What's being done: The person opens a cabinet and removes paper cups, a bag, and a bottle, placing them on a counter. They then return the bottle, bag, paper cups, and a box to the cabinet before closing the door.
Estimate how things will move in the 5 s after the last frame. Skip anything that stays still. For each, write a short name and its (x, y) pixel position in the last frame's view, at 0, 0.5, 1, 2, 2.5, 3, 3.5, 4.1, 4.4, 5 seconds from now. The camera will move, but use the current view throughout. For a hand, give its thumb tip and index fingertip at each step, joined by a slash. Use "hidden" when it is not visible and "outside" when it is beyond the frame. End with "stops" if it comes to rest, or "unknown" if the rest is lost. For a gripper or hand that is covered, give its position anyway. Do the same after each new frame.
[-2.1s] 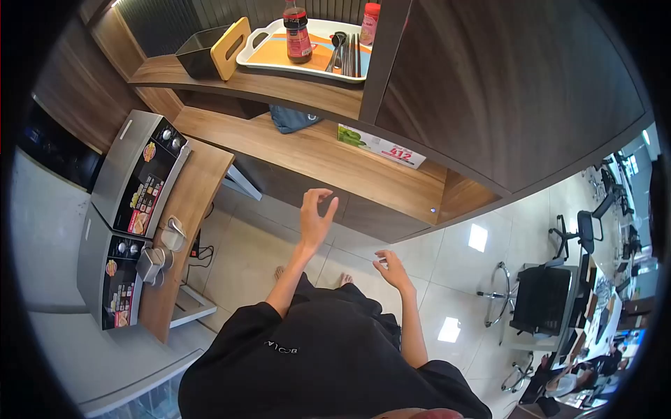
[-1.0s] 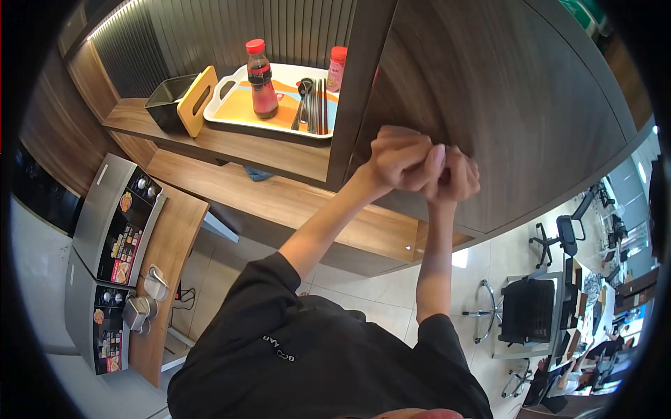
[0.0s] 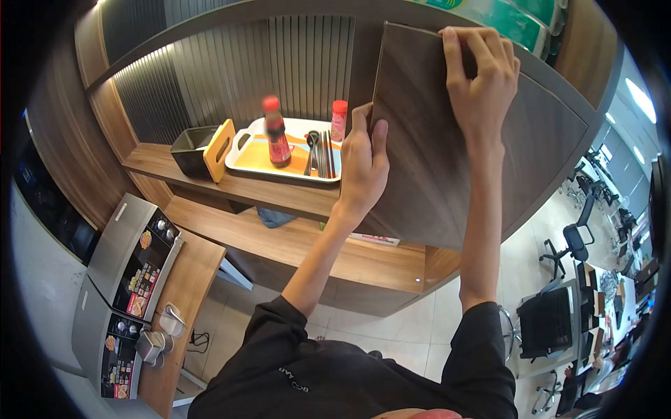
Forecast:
dark wooden cabinet door: (461, 147) (461, 156) (496, 187) (574, 251) (567, 265) stops
twin pack of paper cups: hidden hidden (411, 184) (411, 184) (411, 184) (409, 181) (417, 197) (295, 297) (222, 306) (170, 285)
left hand: (382, 120)/(377, 107) (383, 153)/(378, 131) (451, 332)/(444, 293) (505, 395)/(525, 383) (440, 312)/(437, 294) (396, 215)/(367, 184) (400, 235)/(379, 202) (287, 322)/(269, 309) (224, 330)/(209, 327) (168, 306)/(161, 305)
right hand: (448, 34)/(449, 33) (473, 59)/(472, 47) (611, 134)/(574, 124) (606, 301)/(601, 291) (451, 348)/(452, 343) (419, 237)/(441, 219) (417, 235)/(439, 217) (317, 310)/(317, 284) (241, 318)/(232, 298) (184, 288)/(178, 279)

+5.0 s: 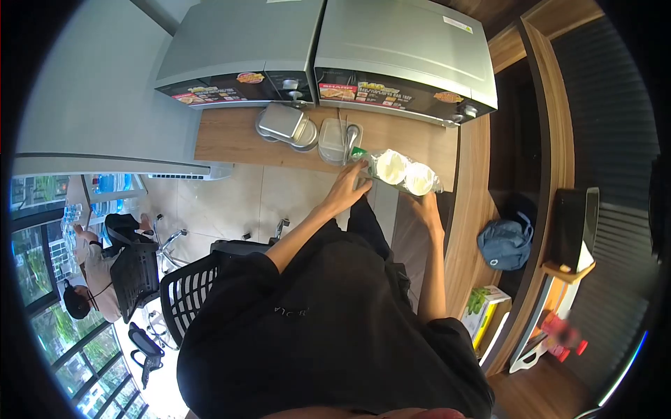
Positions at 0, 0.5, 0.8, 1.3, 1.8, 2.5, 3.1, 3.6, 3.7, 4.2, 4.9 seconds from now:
twin pack of paper cups: (403, 174) (412, 131) (409, 132) stops
red and black coffee bag: outside outside outside outside outside outside outside outside outside (412, 400) (416, 249)
left hand: (371, 183)/(365, 160) (390, 146)/(379, 129) (389, 144)/(377, 129) (381, 176)/(377, 169) (392, 248)/(395, 241) outside (465, 414)/(490, 410) outside outside (409, 396)/(432, 392) (390, 263)/(385, 231)
right hand: (404, 192)/(411, 176) (416, 149)/(421, 138) (417, 153)/(423, 140) (421, 181)/(426, 171) (398, 262)/(405, 256) outside outside outside outside (401, 404)/(408, 397) (428, 254)/(424, 248)

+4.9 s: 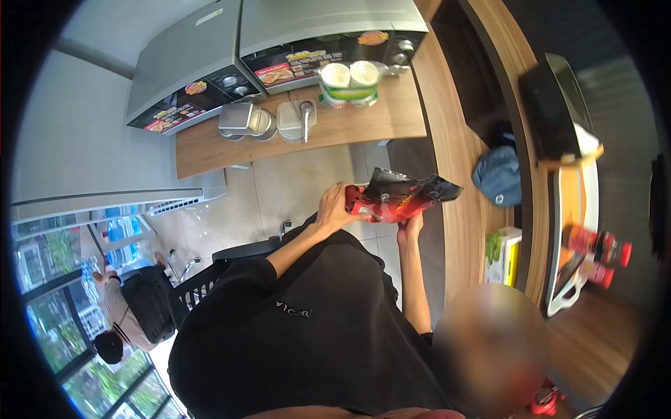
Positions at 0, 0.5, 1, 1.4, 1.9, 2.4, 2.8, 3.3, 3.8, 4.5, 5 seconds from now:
red and black coffee bag: (396, 198) (368, 115) stops
large red chili sauce bottle: (544, 400) (544, 400) (544, 400) (544, 400) (544, 400) (536, 403) (536, 402) (540, 402) (537, 398) (513, 407) (446, 310)
left hand: (368, 217)/(353, 184) (342, 131)/(325, 109) (355, 165)/(351, 159) (428, 272)/(438, 265) (496, 396)/(505, 393) (513, 393)/(532, 384) (517, 390)/(539, 379) (522, 399)/(542, 379) (519, 392)/(534, 382) (497, 408)/(518, 399) (434, 327)/(450, 304)
right hand: (417, 204)/(413, 199) (397, 123)/(391, 122) (406, 206)/(405, 202) (436, 282)/(438, 277) (498, 407)/(502, 412) (515, 390)/(519, 400) (518, 393)/(520, 401) (512, 389)/(520, 397) (513, 397)/(518, 400) (496, 406)/(505, 398) (428, 314)/(442, 306)

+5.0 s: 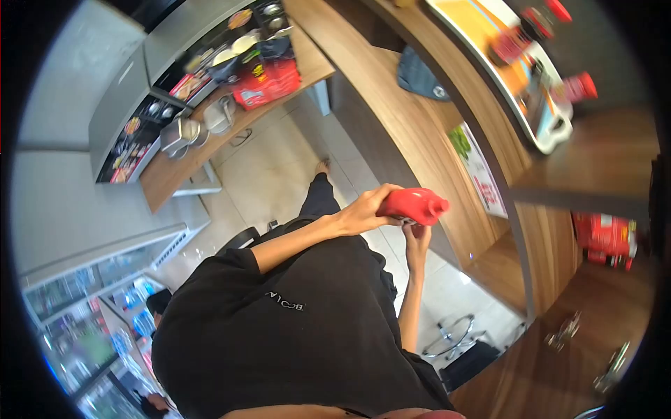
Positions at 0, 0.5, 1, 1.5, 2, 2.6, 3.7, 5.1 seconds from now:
large red chili sauce bottle: (413, 206) (330, 86) (311, 46) (305, 46) stops
red and black coffee bag: (606, 238) (606, 238) (606, 238) (606, 238) (606, 238) (606, 238) (589, 274) (407, 187)
left hand: (400, 226)/(405, 191) (333, 94)/(314, 84) (315, 49)/(300, 48) (345, 97)/(335, 88) (433, 220)/(445, 208) (577, 252)/(590, 217) (557, 292)/(578, 264) (369, 201)/(372, 167)
right hand: (402, 225)/(413, 209) (336, 86)/(338, 81) (315, 20)/(307, 32) (336, 70)/(335, 76) (444, 204)/(437, 198) (578, 263)/(584, 265) (587, 284)/(582, 274) (425, 187)/(413, 171)

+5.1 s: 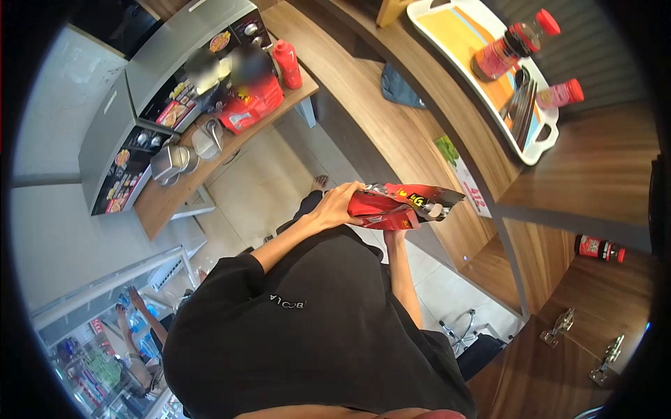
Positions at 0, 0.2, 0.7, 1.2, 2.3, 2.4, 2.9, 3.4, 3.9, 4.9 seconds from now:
red and black coffee bag: (398, 206) (392, 159) (370, 97) (376, 95) stops
large red chili sauce bottle: (580, 189) (580, 189) (580, 189) (580, 189) (580, 189) (580, 189) (580, 189) (580, 189) (580, 189) (580, 213)
left hand: (362, 221)/(363, 189) (353, 166)/(361, 135) (348, 79)/(347, 64) (374, 126)/(369, 124) (440, 331)/(429, 331) (439, 333)/(428, 333) (440, 337)/(430, 336) (456, 354)/(452, 350) (533, 299)/(547, 292) (553, 247)/(562, 216)
right hand: (416, 202)/(403, 187) (418, 165)/(406, 149) (393, 121)/(393, 115) (424, 212)/(421, 207) (446, 343)/(449, 338) (445, 346)/(449, 340) (446, 351)/(449, 344) (459, 354)/(468, 352) (540, 300)/(547, 296) (573, 235)/(570, 221)

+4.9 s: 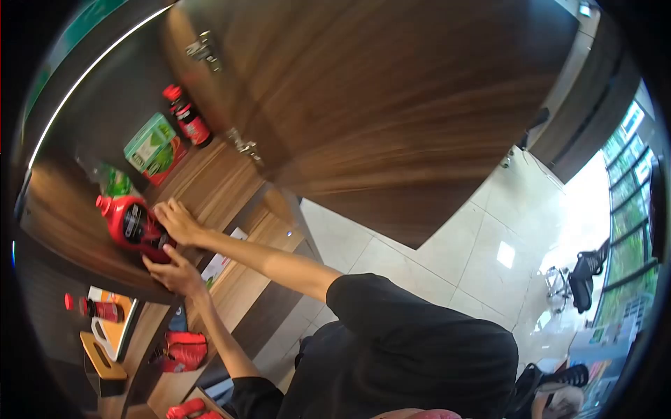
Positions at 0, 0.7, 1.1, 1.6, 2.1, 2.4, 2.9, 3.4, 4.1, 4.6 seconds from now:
large red chili sauce bottle: (136, 225) (182, 241) (279, 285) (287, 328) (234, 353) (211, 333) (201, 331) stops
left hand: (165, 245)/(142, 254) (196, 261)/(177, 251) (285, 302)/(269, 289) (297, 342)/(278, 333) (245, 364)/(229, 363) (215, 345)/(201, 343) (201, 340)/(191, 344) (204, 320)/(189, 323) (188, 146)/(181, 143) (194, 133)/(179, 139)
right hand: (157, 213)/(158, 211) (213, 252)/(209, 224) (298, 296)/(287, 272) (298, 328)/(292, 320) (244, 357)/(226, 346) (221, 335)/(206, 327) (208, 333)/(204, 315) (209, 276)/(212, 266) (195, 152)/(203, 125) (202, 145)/(196, 132)

